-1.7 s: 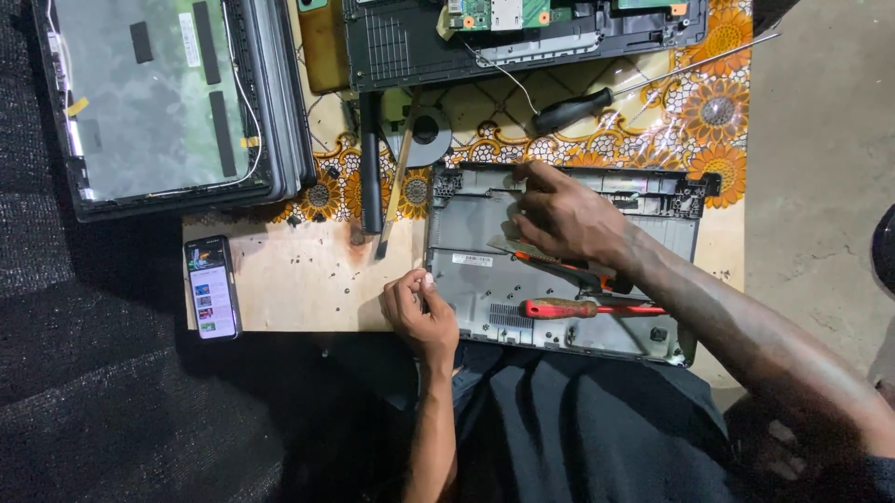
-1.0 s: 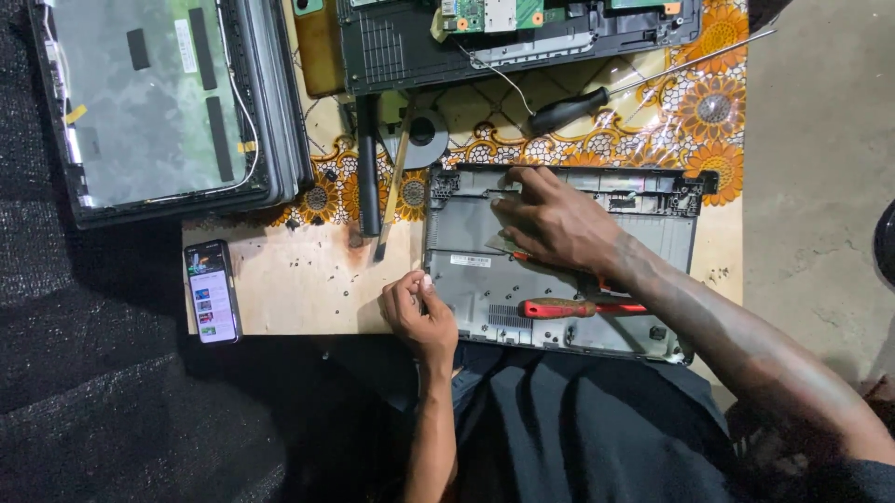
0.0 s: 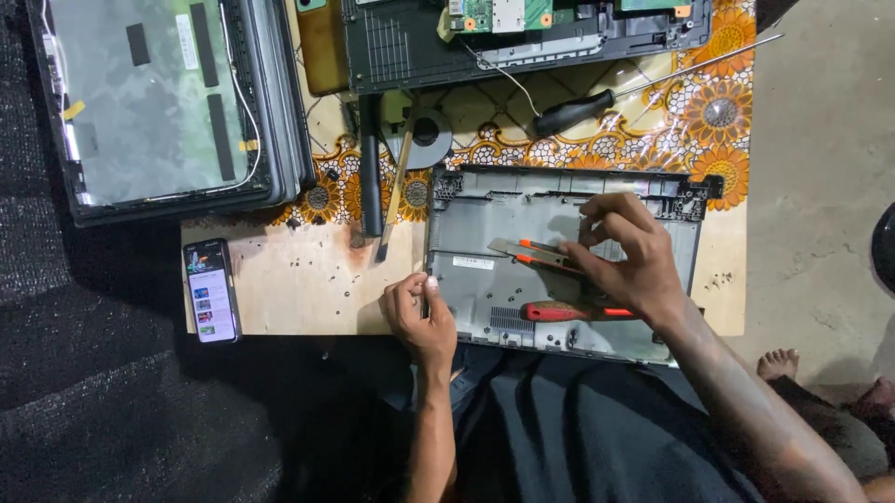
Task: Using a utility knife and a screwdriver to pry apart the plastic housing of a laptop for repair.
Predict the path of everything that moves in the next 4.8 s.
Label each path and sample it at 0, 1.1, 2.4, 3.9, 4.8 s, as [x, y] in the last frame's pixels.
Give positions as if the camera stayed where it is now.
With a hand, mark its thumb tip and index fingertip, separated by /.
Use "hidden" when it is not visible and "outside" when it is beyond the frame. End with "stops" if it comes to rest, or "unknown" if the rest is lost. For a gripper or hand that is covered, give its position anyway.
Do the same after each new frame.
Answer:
thin wooden-handled paintbrush: [397, 183] [581, 286] [568, 272] [556, 212] [634, 246]
left hand: [426, 281]/[424, 279] [508, 288]/[514, 284] [434, 295]/[422, 275] [426, 300]/[411, 277] [423, 303]/[415, 276]
right hand: [566, 244]/[584, 243] [561, 280]/[548, 297] [546, 266]/[538, 261] [545, 213]/[534, 226] [653, 248]/[628, 242]

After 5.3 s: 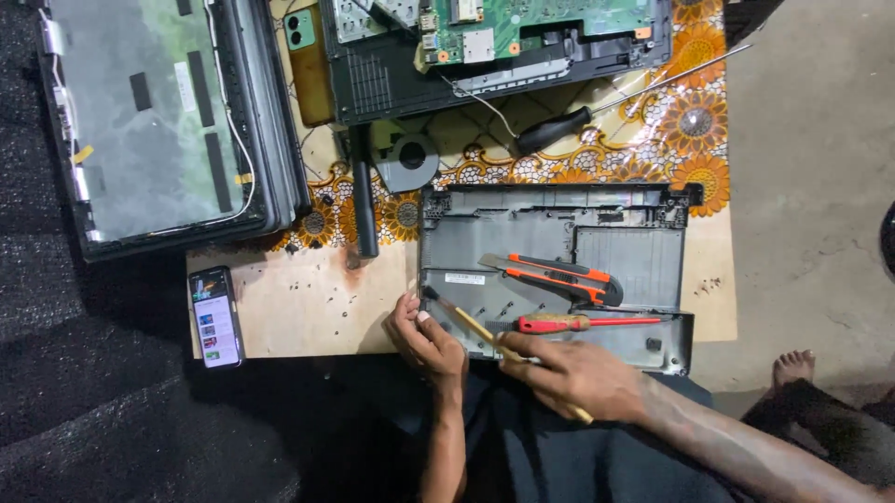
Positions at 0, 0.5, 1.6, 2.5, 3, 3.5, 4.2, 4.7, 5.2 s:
orange and black utility knife: [554, 278] [554, 278] [554, 278] [656, 240] [640, 246] stops
left hand: [418, 319]/[410, 296] [419, 320]/[412, 296] [463, 313]/[463, 294] [556, 257]/[564, 243] [554, 260]/[564, 247] [554, 261]/[555, 252] [550, 264]/[560, 248] stops
right hand: [532, 384]/[504, 362] [534, 378]/[489, 359] [582, 331]/[559, 274] [648, 280]/[687, 271] [627, 280]/[665, 272] stops

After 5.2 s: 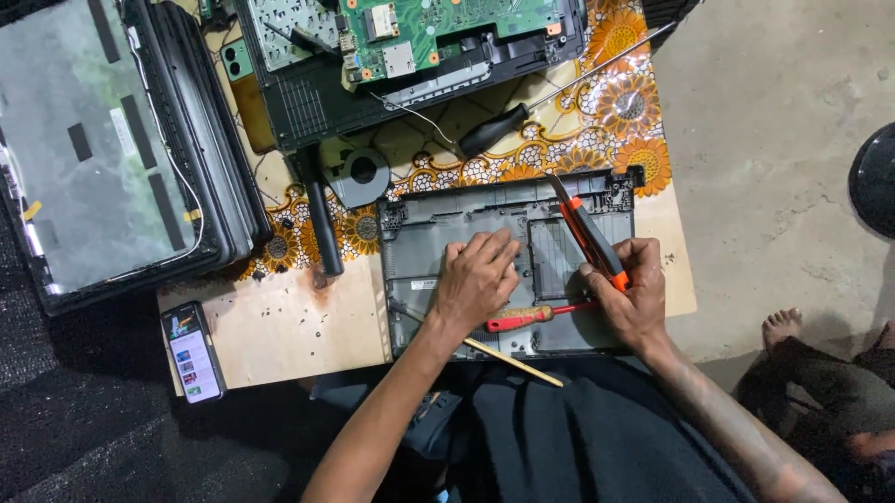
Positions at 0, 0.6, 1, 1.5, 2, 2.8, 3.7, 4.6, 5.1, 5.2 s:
left hand: [505, 264]/[515, 248] [501, 267]/[512, 251] [506, 263]/[521, 237] [513, 244]/[515, 240] [513, 238]/[513, 232] [521, 236]/[512, 226] [516, 238]/[511, 224] [518, 245]/[511, 224] [511, 230]/[511, 226] [510, 229]/[509, 224]

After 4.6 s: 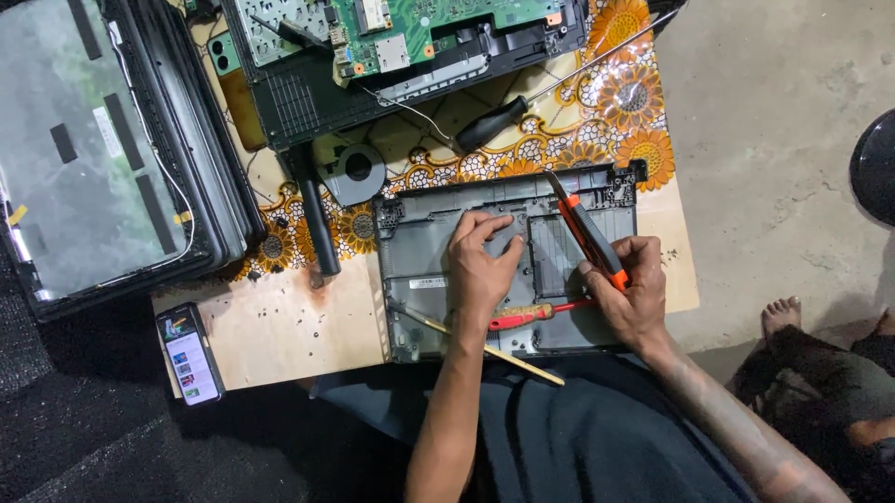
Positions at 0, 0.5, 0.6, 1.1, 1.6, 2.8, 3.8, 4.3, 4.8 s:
left hand: [516, 242]/[509, 221] [509, 228]/[508, 224] [507, 227]/[506, 222] [511, 226]/[508, 223] [518, 222]/[512, 221] stops

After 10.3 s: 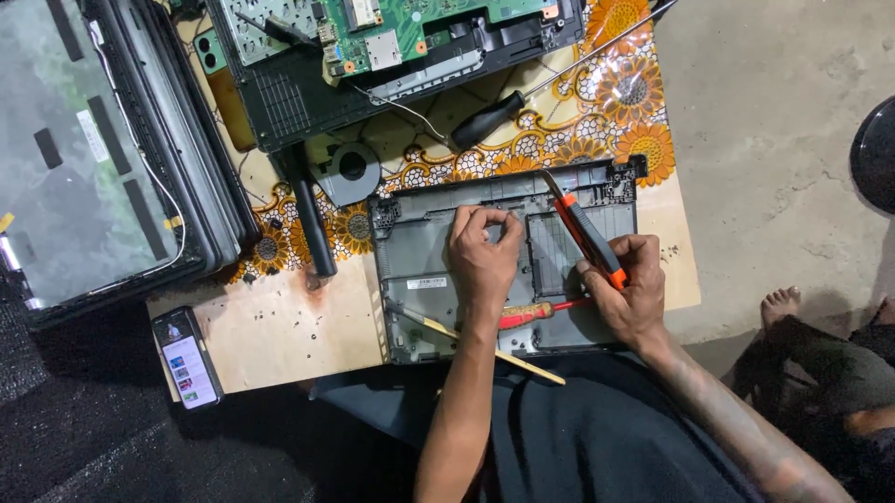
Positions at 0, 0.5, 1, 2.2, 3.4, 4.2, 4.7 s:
left hand: [506, 223]/[506, 227] [513, 222]/[507, 224] [512, 222]/[505, 222] [508, 223]/[505, 226] [494, 240]/[502, 221] [508, 280]/[528, 245] [526, 279]/[531, 231]

